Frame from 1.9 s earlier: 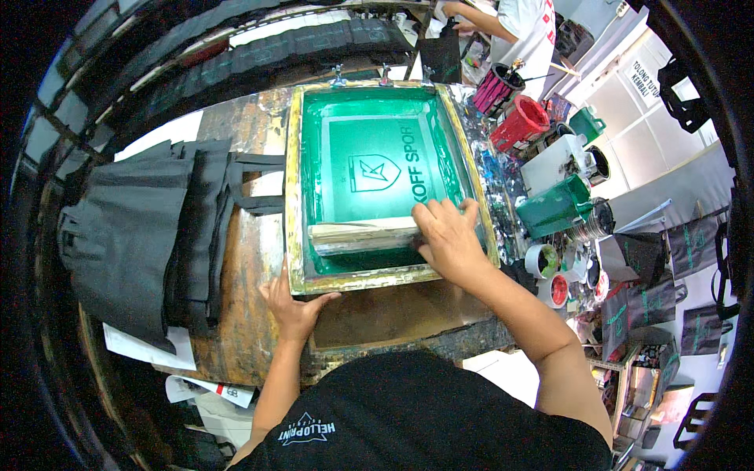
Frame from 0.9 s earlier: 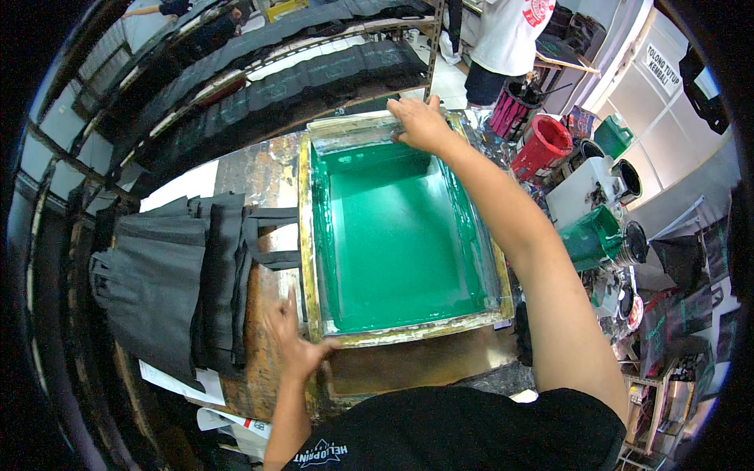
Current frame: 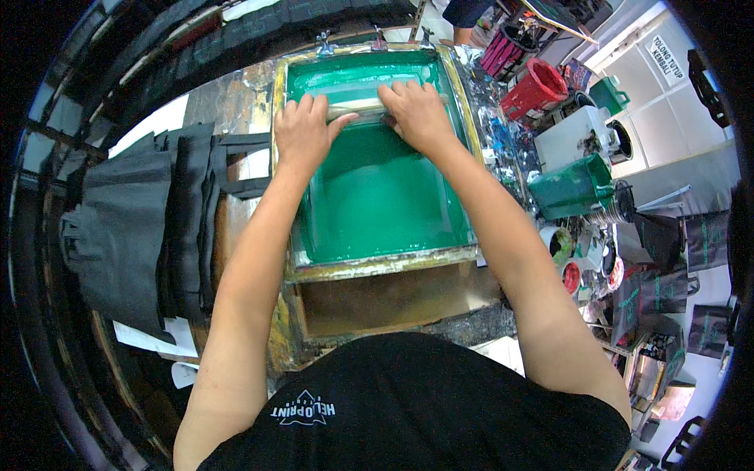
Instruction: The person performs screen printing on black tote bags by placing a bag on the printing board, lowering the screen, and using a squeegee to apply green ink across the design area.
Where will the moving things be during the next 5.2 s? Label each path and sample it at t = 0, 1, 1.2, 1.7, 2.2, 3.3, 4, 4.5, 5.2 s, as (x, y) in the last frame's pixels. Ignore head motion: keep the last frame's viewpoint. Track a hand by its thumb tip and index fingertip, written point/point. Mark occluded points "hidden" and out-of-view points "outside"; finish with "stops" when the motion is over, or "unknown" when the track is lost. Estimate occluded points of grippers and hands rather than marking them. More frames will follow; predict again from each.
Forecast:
wooden squeegee: (363, 112) (382, 245) (382, 248) (379, 200) outside outside outside outside outside
green printing screen with wooden frame: (377, 165) (377, 165) (379, 160) (385, 145) (373, 33) (369, 21) (379, 33) (384, 38) (379, 31)
black tote bag: (247, 165) (247, 165) (247, 165) (247, 165) (376, 156) (166, 170) (131, 198) stops
black tote bag: (124, 241) (124, 241) (124, 241) (124, 241) (124, 241) (124, 241) (124, 241) (124, 286) (117, 285)
left hand: (352, 117)/(320, 111) (338, 284)/(296, 248) (313, 280)/(281, 255) (278, 245)/(223, 211) (299, 237)/(257, 207) (71, 219)/(68, 203) (169, 286)/(147, 280) (144, 274)/(147, 278) (133, 246)/(130, 254)
right hand: (394, 109)/(385, 95) (405, 265)/(410, 236) (402, 267)/(410, 239) (389, 218)/(443, 176) outside outside outside outside outside

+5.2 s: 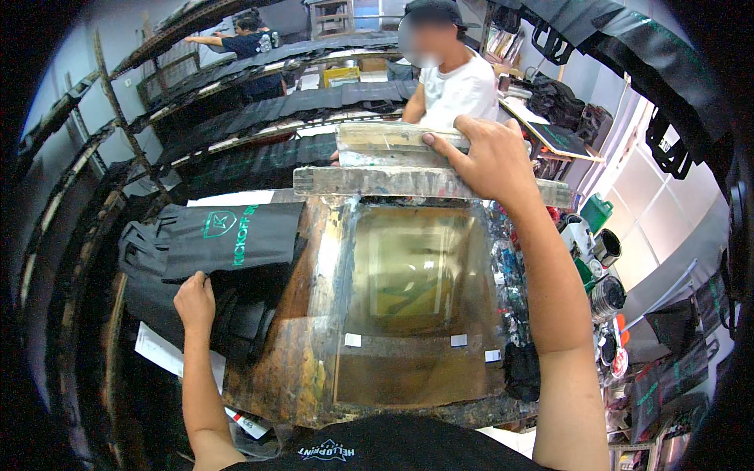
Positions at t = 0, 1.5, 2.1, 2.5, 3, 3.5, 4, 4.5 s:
wooden squeegee: (415, 140) (424, 138) (421, 147) (421, 149) (422, 154) (428, 159) (421, 202) (411, 298)
green printing screen with wooden frame: (426, 183) (427, 175) (430, 182) (428, 189) (432, 193) (445, 198) (426, 230) (416, 260)
black tote bag: (177, 300) (407, 256) (422, 279) (419, 276) (315, 259) stops
left hand: (206, 280)/(201, 284) (424, 346)/(417, 303) (450, 365)/(440, 327) (450, 362)/(441, 328) (433, 351)/(426, 324) (420, 364)/(415, 335) (345, 283)/(309, 241) (365, 349)/(333, 315)
right hand: (430, 140)/(464, 138) (427, 130)/(458, 139) (425, 131)/(457, 151) (426, 149)/(457, 139) (432, 155)/(468, 155) (441, 163)/(473, 162) (438, 205)/(471, 198) (440, 312)/(443, 287)

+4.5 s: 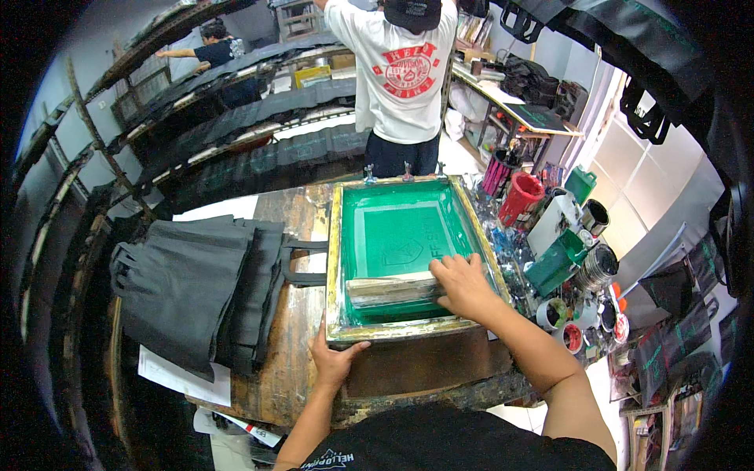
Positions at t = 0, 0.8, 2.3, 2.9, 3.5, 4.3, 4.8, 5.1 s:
wooden squeegee: (406, 287) (411, 294) (388, 189) (392, 193) (402, 251) (408, 317) (408, 320) (409, 287)
left hand: (367, 343)/(332, 313) (372, 353)/(327, 317) (361, 362)/(326, 323) (388, 197)/(367, 190) (399, 257)/(374, 252) (390, 351)/(362, 315) (362, 357)/(331, 323) (354, 321)/(311, 294)
right hand: (437, 297)/(437, 272) (444, 310)/(442, 279) (413, 194)/(406, 173) (409, 196)/(402, 182) (428, 254)/(420, 240) (429, 327)/(429, 307) (418, 334)/(435, 311) (420, 305)/(444, 278)

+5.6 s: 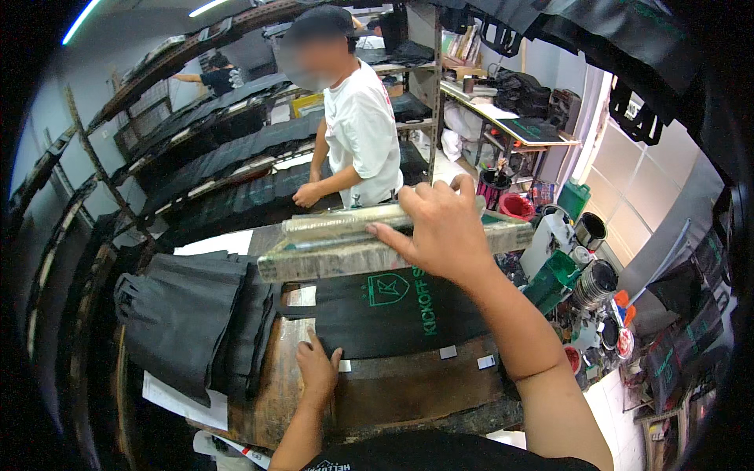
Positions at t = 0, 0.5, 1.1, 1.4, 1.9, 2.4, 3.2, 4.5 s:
wooden squeegee: (371, 219) (375, 190) (363, 194) (363, 195) (373, 199) (366, 195) (357, 188) (366, 225)
green printing screen with wooden frame: (389, 247) (392, 225) (386, 227) (385, 227) (390, 231) (382, 225) (391, 210) (388, 256)
black tote bag: (398, 312) (380, 297) (239, 278) (214, 253) (214, 253) (214, 253) hidden hidden
black tote bag: (177, 320) (177, 320) (177, 320) (177, 320) (187, 316) (203, 313) (377, 298) (299, 297)
left hand: (338, 351)/(305, 329) (281, 284)/(284, 270) (160, 275)/(145, 271) (200, 358)/(181, 343) (214, 357)/(199, 349) (247, 325)/(245, 310) (412, 346)/(404, 318) (323, 303)/(282, 270)
right hand: (377, 229)/(413, 210) (374, 194)/(409, 181) (375, 198)/(415, 189) (377, 197)/(417, 184) (390, 204)/(423, 190) (379, 199)/(417, 184) (364, 169)/(400, 170) (385, 231)/(420, 209)

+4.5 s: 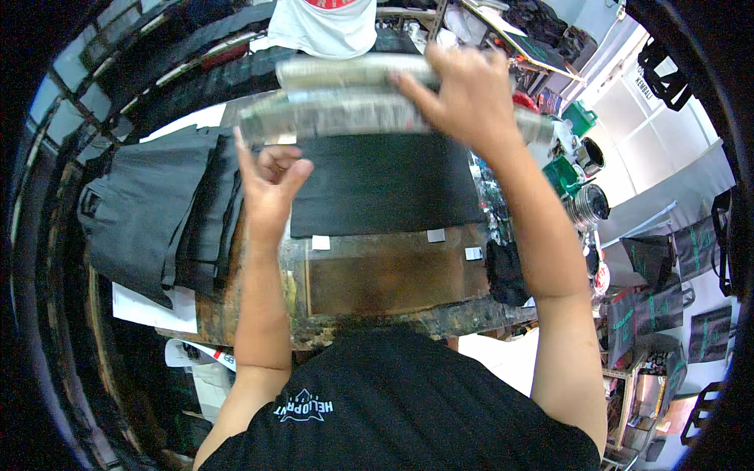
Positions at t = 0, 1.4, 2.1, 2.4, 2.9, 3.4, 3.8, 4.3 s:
wooden squeegee: (371, 73) (402, 217) (378, 135) (365, 104) (365, 89) (371, 90) (375, 107) (381, 176)
green printing screen with wooden frame: (389, 115) (385, 168) (384, 172) (384, 174) (385, 172) (385, 165) stops
left hand: (306, 163)/(259, 129) (333, 269)/(289, 232) (338, 278)/(290, 234) (338, 280)/(291, 236) (332, 276)/(293, 241) (373, 96)/(352, 74) (376, 109)/(346, 104) (382, 185)/(349, 177)
right hand: (395, 79)/(437, 67) (444, 224)/(429, 196) (412, 136)/(399, 113) (393, 109)/(380, 84) (393, 98)/(386, 73) (397, 96)/(390, 84) (402, 116)/(395, 99) (409, 177)/(405, 169)

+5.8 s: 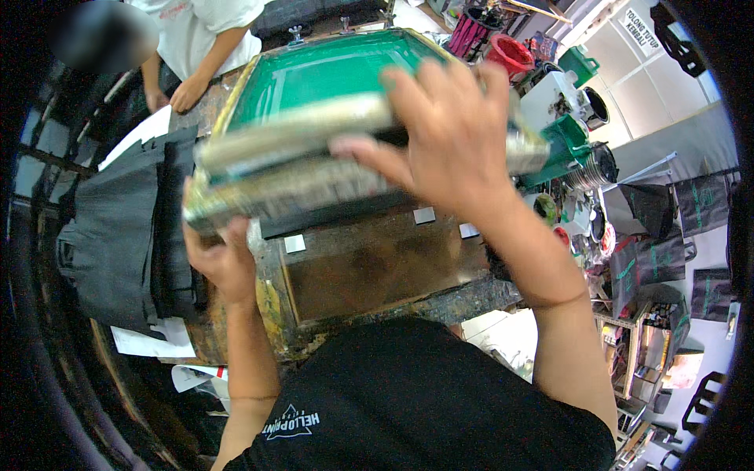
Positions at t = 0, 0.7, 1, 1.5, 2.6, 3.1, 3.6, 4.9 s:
wooden squeegee: (336, 127) outside outside outside outside outside outside hidden
green printing screen with wooden frame: (353, 124) (351, 11) (350, 9) (312, 13) (314, 22) (312, 30) (342, 12) (315, 31)
black tote bag: (342, 215) (360, 137) (361, 128) (184, 186) (40, 145) (40, 145) hidden hidden
black tote bag: (112, 238) (112, 238) (112, 238) (112, 238) (126, 242) (320, 185) (338, 140) (331, 180)
left hand: (240, 213)/(192, 185) (332, 241)/(288, 213) (280, 179)/(251, 158) (93, 216)/(81, 197) (158, 203)/(157, 203) (391, 126)/(369, 113) (399, 183)/(377, 141) (617, 203)/(621, 81)
right hand: (340, 147)/(393, 89) outside outside outside outside outside outside outside

